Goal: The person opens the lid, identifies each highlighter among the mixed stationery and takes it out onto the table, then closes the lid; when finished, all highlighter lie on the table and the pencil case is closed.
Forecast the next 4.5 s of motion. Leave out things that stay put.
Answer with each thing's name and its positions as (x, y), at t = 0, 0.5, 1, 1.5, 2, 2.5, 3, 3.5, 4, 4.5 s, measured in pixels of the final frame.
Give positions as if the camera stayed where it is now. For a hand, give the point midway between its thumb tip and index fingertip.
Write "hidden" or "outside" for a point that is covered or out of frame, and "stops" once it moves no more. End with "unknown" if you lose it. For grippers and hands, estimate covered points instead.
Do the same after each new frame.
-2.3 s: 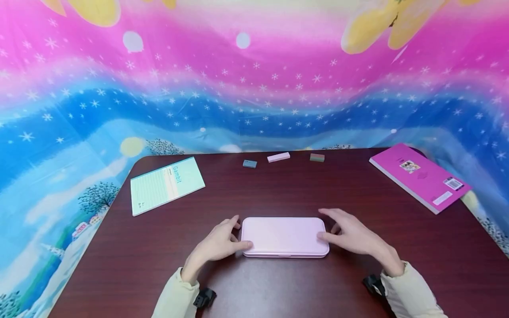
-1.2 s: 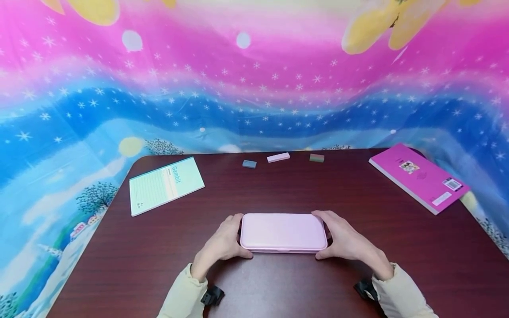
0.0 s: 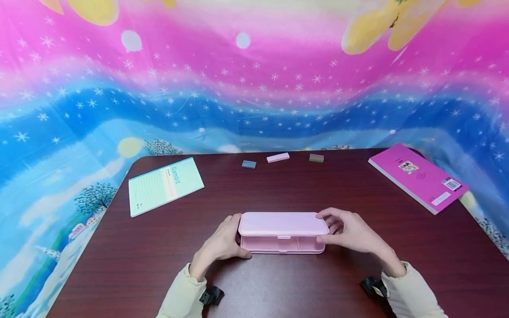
pink pencil case: (283, 233) (283, 232) (281, 222) (281, 217) stops
right hand: (313, 229) (317, 215) (312, 197) (308, 190) (306, 188) (311, 181) (284, 206) (283, 219) (281, 224) (280, 216)

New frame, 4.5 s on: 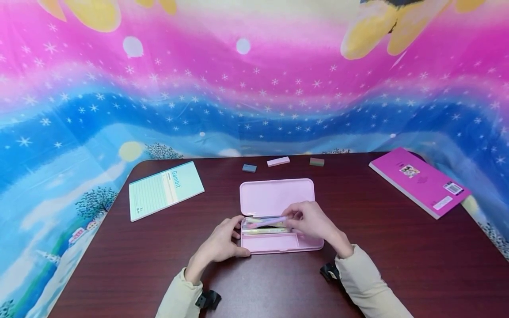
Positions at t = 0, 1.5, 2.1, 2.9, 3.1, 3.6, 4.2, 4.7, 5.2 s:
pink highlighter: (270, 222) (324, 184) (345, 194) (343, 195) stops
right hand: (280, 220) (337, 177) (359, 188) (356, 189) (356, 191) (356, 196) (354, 189) (332, 183) (299, 198)

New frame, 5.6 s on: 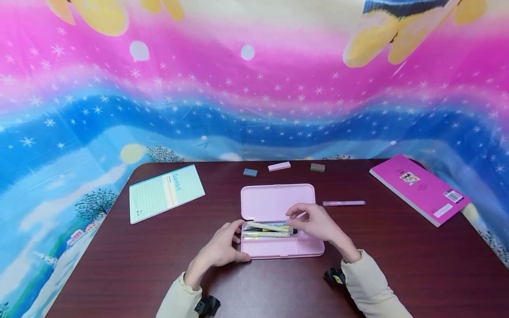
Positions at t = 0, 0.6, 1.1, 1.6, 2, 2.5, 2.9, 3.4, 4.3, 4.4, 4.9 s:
pale yellow highlighter: (266, 234) (266, 234) (266, 234) (266, 234) (267, 234) (268, 234) (269, 229) (275, 224) (311, 198) (319, 198) (351, 198)
right hand: (283, 220) (284, 232) (284, 233) (282, 234) (283, 236) (284, 234) (282, 226) (289, 215) (328, 193) (336, 192) (367, 194)

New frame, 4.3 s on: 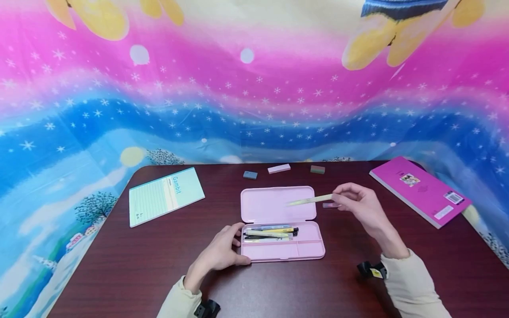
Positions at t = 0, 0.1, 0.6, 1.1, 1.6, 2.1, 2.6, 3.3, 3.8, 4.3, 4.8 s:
pale yellow highlighter: (311, 201) (319, 200) (350, 200) (345, 209) stops
right hand: (328, 195) (336, 194) (367, 196) (362, 203) (362, 205) (361, 209) (360, 211) (354, 193) (318, 206) (299, 219) (289, 231)

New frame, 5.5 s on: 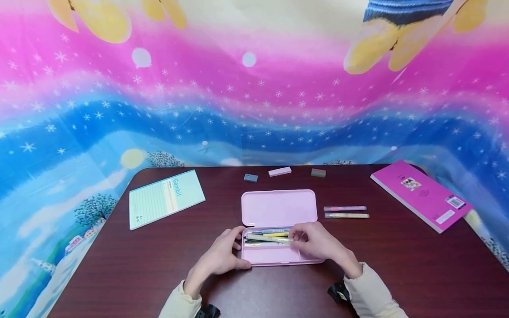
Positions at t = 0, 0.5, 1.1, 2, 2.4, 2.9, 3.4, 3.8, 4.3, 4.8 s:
pale yellow highlighter: (270, 238) (275, 233) (295, 220) (344, 205) (345, 215) (351, 216) (352, 219) stops
right hand: (287, 243) (290, 229) (311, 210) (360, 201) (361, 208) (367, 210) (368, 218) (367, 221) (370, 212) (363, 193)

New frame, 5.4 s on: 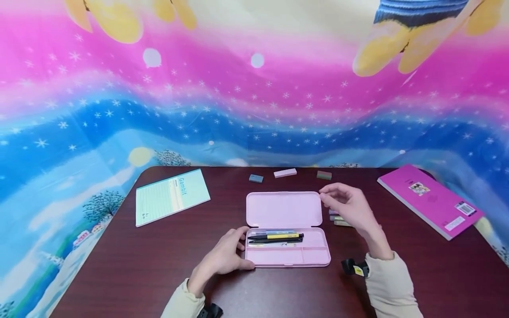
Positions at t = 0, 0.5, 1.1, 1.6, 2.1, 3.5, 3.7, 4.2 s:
pale blue-white highlighter: (272, 246) (272, 246) (272, 246) (272, 246) (272, 246) (273, 241) (272, 239) (275, 236)
right hand: (318, 194) (298, 214) (285, 237) (285, 244) (289, 248) (287, 237) (285, 235) (288, 227)

